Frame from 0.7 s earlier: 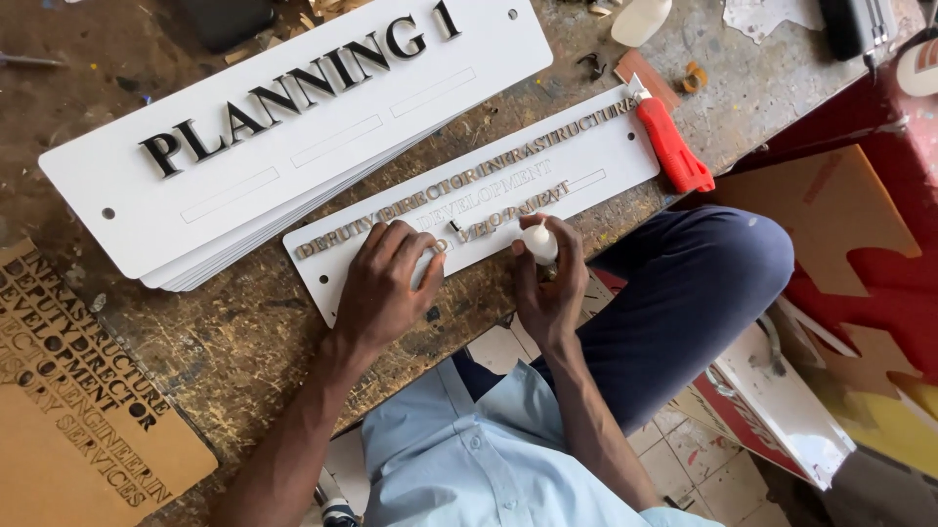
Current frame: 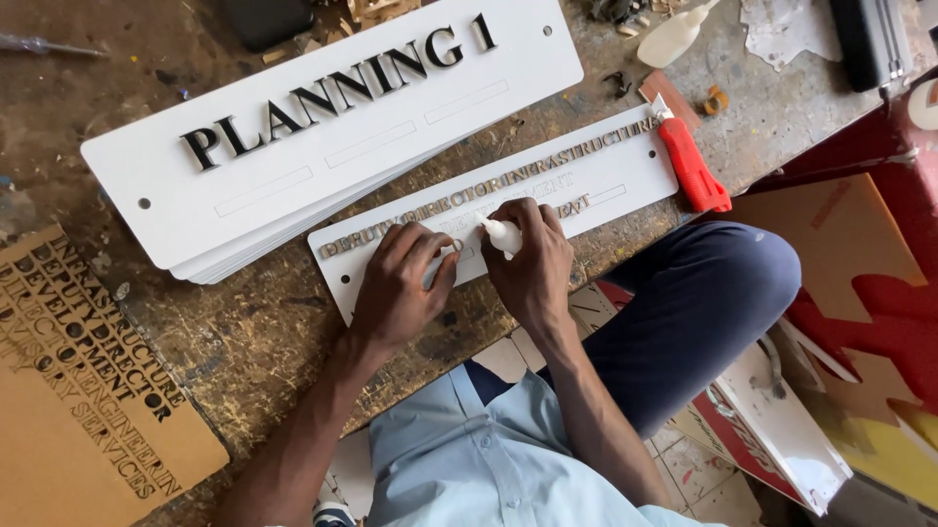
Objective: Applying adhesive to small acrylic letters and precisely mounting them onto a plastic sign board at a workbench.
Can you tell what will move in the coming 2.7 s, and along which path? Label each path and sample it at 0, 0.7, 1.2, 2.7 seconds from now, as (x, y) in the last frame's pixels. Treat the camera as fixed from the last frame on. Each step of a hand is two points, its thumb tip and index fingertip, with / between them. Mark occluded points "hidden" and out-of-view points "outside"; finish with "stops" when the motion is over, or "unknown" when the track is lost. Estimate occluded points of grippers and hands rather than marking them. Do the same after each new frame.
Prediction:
small white glue bottle: (503, 234) (512, 230) (548, 228) (517, 249)
small acrylic letter D: (448, 247) (454, 245) (438, 237) (433, 233)
left hand: (456, 253)/(451, 248) (453, 253)/(451, 247) (436, 247)/(431, 239) (429, 239)/(429, 230)
right hand: (485, 237)/(502, 223) (494, 232)/(506, 197) (531, 233)/(564, 179) (501, 253)/(518, 238)

